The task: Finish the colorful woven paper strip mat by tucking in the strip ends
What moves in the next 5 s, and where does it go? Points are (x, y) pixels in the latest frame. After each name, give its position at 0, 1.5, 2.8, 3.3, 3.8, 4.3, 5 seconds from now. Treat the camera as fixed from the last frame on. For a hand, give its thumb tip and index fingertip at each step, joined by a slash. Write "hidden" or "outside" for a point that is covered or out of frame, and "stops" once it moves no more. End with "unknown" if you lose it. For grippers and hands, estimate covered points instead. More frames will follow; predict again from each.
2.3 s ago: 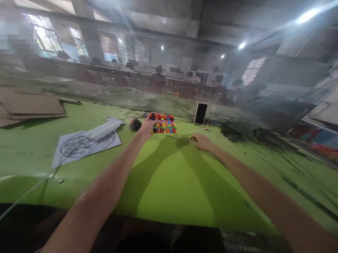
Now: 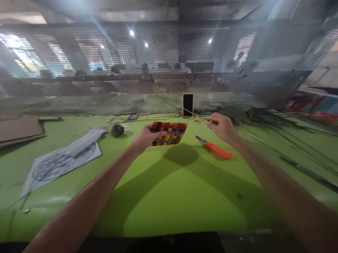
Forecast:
colorful woven paper mat: (169, 134) (166, 135) (167, 128) (165, 127) (166, 126) (171, 129) (179, 132)
thin wooden stick: (200, 117) hidden (217, 134) (215, 133) (216, 134) (216, 137) (211, 134)
left hand: (168, 132)/(165, 127) (156, 136)/(164, 123) (159, 126)/(155, 111) (157, 126)/(152, 114) (159, 126)/(154, 113) (169, 132)/(161, 119) (181, 140)/(177, 134)

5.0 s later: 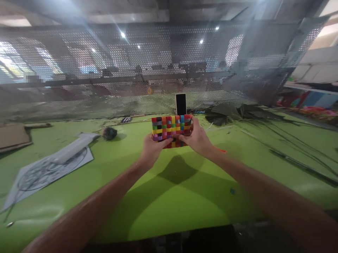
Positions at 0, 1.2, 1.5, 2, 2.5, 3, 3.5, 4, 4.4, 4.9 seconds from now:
thin wooden stick: (203, 131) (206, 129) (209, 128) (205, 129) (201, 131) (205, 125) (202, 127) (201, 130) (199, 132) (197, 133)
right hand: (175, 135)/(183, 117) (177, 133)/(186, 128) (177, 132)/(186, 126) (176, 133)/(186, 128) (176, 137)/(184, 124) (184, 128)/(187, 118) (183, 130)/(187, 121) (182, 131)/(185, 122) (181, 133)/(183, 122) (178, 138)/(180, 124)

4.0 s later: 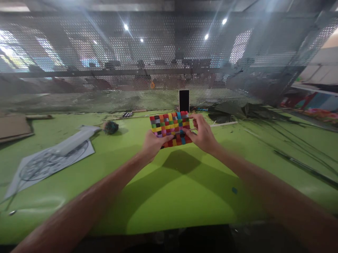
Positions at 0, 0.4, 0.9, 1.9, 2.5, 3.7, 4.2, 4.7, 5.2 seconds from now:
colorful woven paper mat: (171, 129) (171, 129) (172, 130) (171, 132) (172, 132) (165, 128) (164, 127) (167, 127) (162, 127)
thin wooden stick: (205, 127) (202, 129) (200, 131) (206, 126) (206, 124) (217, 119) (216, 120) (216, 121) (215, 118)
left hand: (176, 136)/(172, 130) (178, 136)/(173, 130) (179, 138)/(175, 130) (168, 132)/(166, 131) (170, 131)/(166, 127) (164, 128)/(161, 125) (163, 127)/(160, 124) (164, 131)/(161, 126) (159, 127)/(157, 126)
right hand: (184, 128)/(188, 119) (184, 129)/(187, 118) (181, 134)/(183, 121) (188, 126)/(196, 133) (188, 125)/(199, 132) (195, 121)/(206, 126) (195, 121)/(206, 126) (195, 121)/(203, 126) (199, 117)/(204, 122)

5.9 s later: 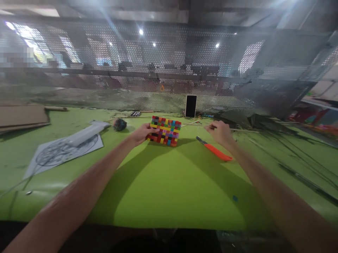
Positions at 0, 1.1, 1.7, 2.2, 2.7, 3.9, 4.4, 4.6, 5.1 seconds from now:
colorful woven paper mat: (164, 131) (165, 132) (168, 135) (168, 132) (169, 131) (176, 134) (174, 134) (173, 134) (170, 134)
thin wooden stick: (219, 128) (218, 129) (218, 131) (216, 125) (214, 131) (207, 135) (208, 132) (213, 132) (218, 131)
left hand: (161, 130)/(161, 128) (162, 132)/(161, 130) (164, 134)/(163, 132) (165, 133)/(163, 131) (167, 131)/(165, 129) (166, 125)/(171, 128) unknown
right hand: (205, 126)/(208, 131) (203, 129)/(207, 133) (203, 131)/(207, 136) (206, 126)/(204, 126) (205, 130)/(204, 132) (192, 134)/(190, 137) (197, 131)/(193, 134) (197, 130)/(195, 133) (198, 132)/(197, 135)

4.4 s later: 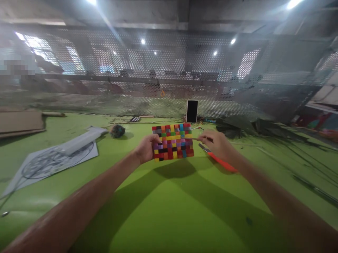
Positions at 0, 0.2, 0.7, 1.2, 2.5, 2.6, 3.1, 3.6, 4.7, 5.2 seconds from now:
colorful woven paper mat: (175, 141) (173, 142) (170, 142) (170, 144) (169, 144) (169, 143) (168, 141) (168, 143) (180, 137) (181, 139)
thin wooden stick: (212, 139) (218, 139) (223, 138) (221, 141) (213, 143) (212, 143) (210, 141) (209, 142) (208, 142) (210, 144)
right hand: (200, 138)/(195, 141) (200, 138)/(197, 140) (201, 139)/(200, 142) (199, 142)/(201, 147) (195, 145)/(195, 148) (194, 143)/(194, 147) (195, 141)/(195, 146) (193, 143)/(191, 145) (189, 141)/(200, 141) (187, 143)/(194, 136)

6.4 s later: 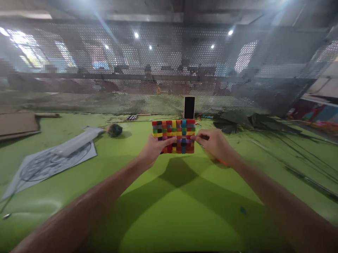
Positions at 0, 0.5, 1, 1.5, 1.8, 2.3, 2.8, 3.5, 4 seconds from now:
colorful woven paper mat: (174, 136) (175, 136) (179, 138) (179, 140) (180, 141) (181, 140) (180, 145) (181, 141) (179, 136)
thin wooden stick: (206, 136) (212, 134) (207, 137) (210, 138) (213, 138) (216, 139) (214, 138) (210, 135) (217, 132)
left hand: (178, 138)/(175, 134) (180, 138)/(178, 132) (182, 142)/(180, 138) (183, 145)/(178, 141) (182, 146)/(177, 143) (183, 146)/(176, 145) (183, 150)/(177, 147) (183, 146)/(179, 143) (181, 142)/(177, 139)
right hand: (193, 136)/(201, 144) (193, 137)/(196, 134) (187, 140)/(192, 129) (185, 142)/(193, 125) (185, 143)/(196, 119) (186, 142)/(194, 122) (185, 145)/(189, 126) (184, 139)/(192, 125) (195, 130)/(198, 120)

